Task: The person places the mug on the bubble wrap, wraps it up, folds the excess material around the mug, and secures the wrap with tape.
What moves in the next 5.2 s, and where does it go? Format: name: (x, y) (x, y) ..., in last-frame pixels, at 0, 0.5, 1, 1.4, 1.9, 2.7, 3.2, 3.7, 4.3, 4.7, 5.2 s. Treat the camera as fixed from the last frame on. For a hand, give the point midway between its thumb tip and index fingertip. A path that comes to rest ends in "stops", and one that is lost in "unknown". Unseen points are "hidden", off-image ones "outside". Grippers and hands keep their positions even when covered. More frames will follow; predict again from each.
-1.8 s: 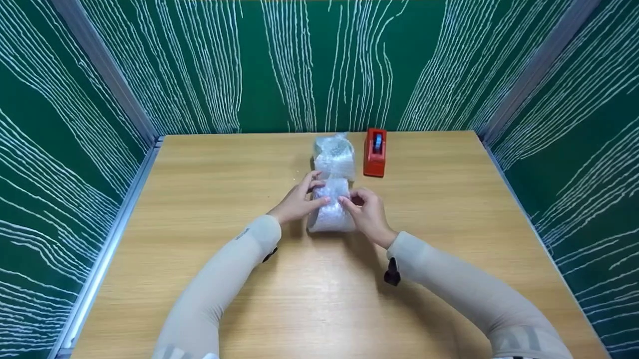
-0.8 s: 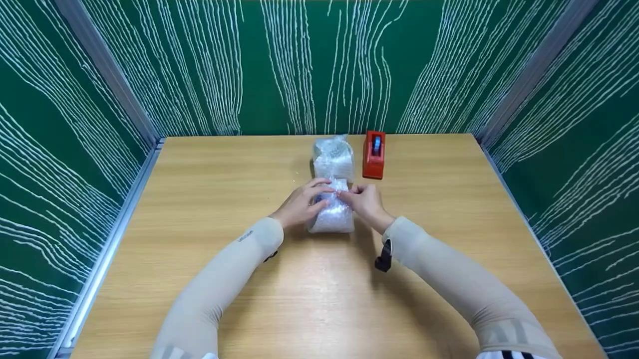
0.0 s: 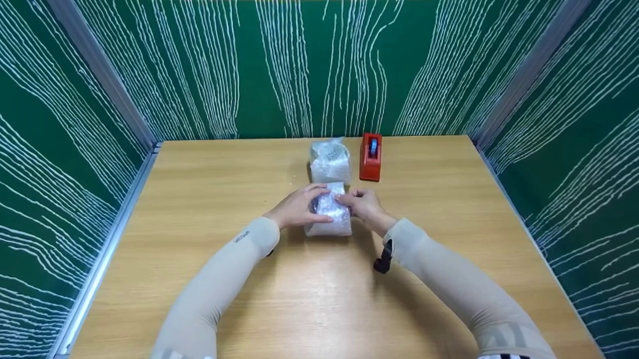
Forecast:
strip of clear tape: hidden hidden hidden hidden hidden hidden (375, 158) (375, 162) (374, 166) (374, 169) (374, 173)
right hand: (356, 197) (381, 174) (392, 159) (388, 158) (385, 160) (388, 157) (390, 157) (390, 164) (387, 173) stops

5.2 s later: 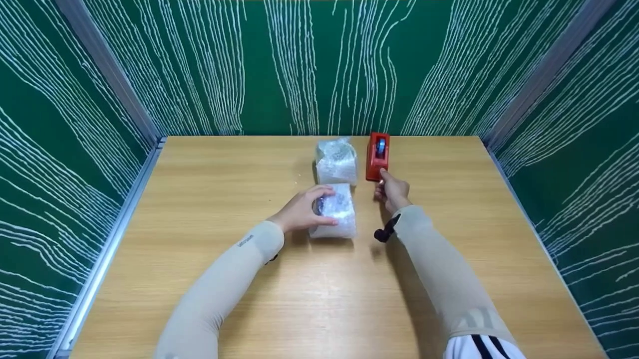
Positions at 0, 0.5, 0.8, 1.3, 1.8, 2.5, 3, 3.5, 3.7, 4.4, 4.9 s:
strip of clear tape: (380, 174) (380, 173) (379, 174) (378, 171) (376, 170) (367, 178) (357, 181) (344, 183) (338, 183) (332, 185) (335, 189)
right hand: (392, 172) (393, 170) (392, 169) (389, 169) (389, 167) (385, 172) (374, 179) (360, 180) (356, 181) (353, 179) (356, 186)

